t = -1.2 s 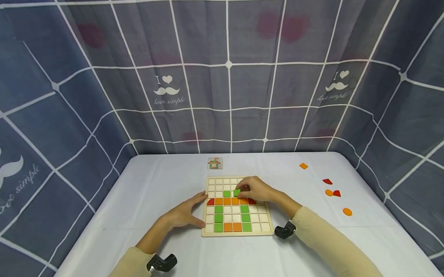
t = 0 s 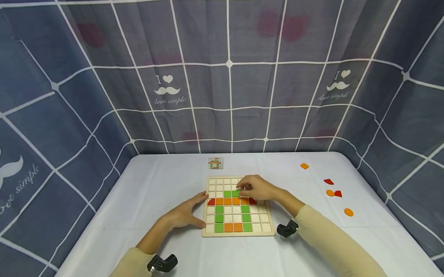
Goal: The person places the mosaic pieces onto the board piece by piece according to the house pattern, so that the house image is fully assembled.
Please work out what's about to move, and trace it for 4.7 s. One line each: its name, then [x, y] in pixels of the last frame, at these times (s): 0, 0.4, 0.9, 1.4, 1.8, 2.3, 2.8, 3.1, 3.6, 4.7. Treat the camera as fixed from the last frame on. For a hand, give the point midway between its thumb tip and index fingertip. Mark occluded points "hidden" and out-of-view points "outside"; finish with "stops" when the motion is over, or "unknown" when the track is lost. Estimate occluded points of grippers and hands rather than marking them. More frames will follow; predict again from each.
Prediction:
red quarter-circle tile: [329, 182] [329, 182] [329, 182] [329, 182] [329, 182] [329, 182] [329, 181] [320, 177] [292, 175] [243, 183]
right hand: [236, 193] [256, 188] [287, 181] [321, 174] [330, 182] [329, 184] [328, 184] [317, 179] [290, 177] [239, 186]

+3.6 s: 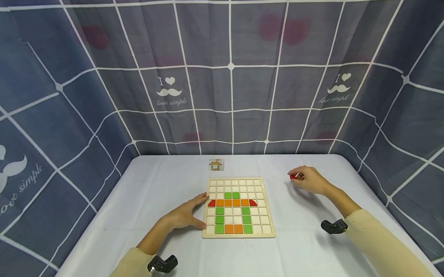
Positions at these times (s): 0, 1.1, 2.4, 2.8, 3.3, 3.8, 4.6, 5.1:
red quarter-circle tile: [293, 177] [244, 184] [220, 190] [221, 194] stops
right hand: [291, 179] [240, 187] [215, 195] [218, 194] [216, 197] [223, 193] [254, 186] [282, 182]

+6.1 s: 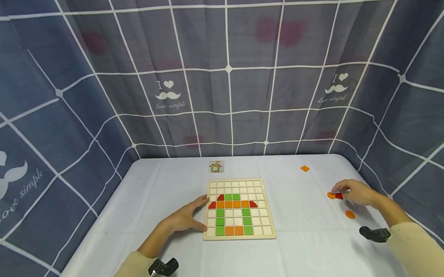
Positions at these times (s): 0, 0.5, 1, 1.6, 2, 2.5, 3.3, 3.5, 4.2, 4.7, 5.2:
red quarter-circle tile: [339, 196] [339, 195] [338, 191] [323, 181] [305, 179] [284, 182] [250, 191] [245, 192] [243, 194] stops
right hand: [340, 196] [340, 199] [337, 196] [320, 186] [303, 183] [281, 186] [246, 196] [240, 198] [238, 199] [240, 198] [257, 194]

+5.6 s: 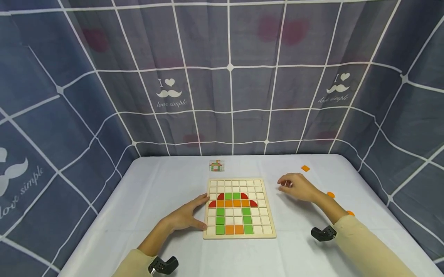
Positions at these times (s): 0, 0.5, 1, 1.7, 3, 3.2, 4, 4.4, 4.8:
orange square tile: [305, 168] [305, 168] [305, 168] [305, 168] [280, 170] [271, 174] [244, 187] [237, 189] [236, 188]
right hand: [279, 188] [298, 175] [309, 171] [308, 170] [281, 172] [273, 176] [243, 190] [236, 191] [235, 191]

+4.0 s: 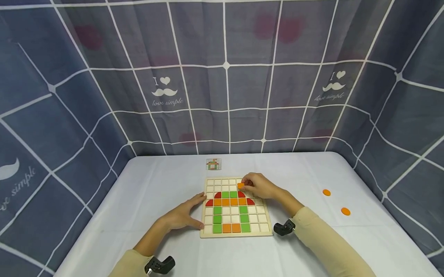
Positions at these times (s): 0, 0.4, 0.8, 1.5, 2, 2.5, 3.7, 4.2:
right hand: [240, 188] [233, 190] [232, 189] [236, 187] [259, 182] [291, 181] [341, 211] [344, 213]

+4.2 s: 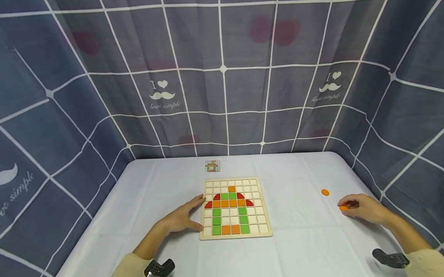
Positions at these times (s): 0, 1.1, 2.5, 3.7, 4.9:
orange round tile: [343, 208] [314, 182] [247, 176] [231, 183] [231, 183]
right hand: [342, 212] [312, 187] [243, 180] [226, 184] [276, 178]

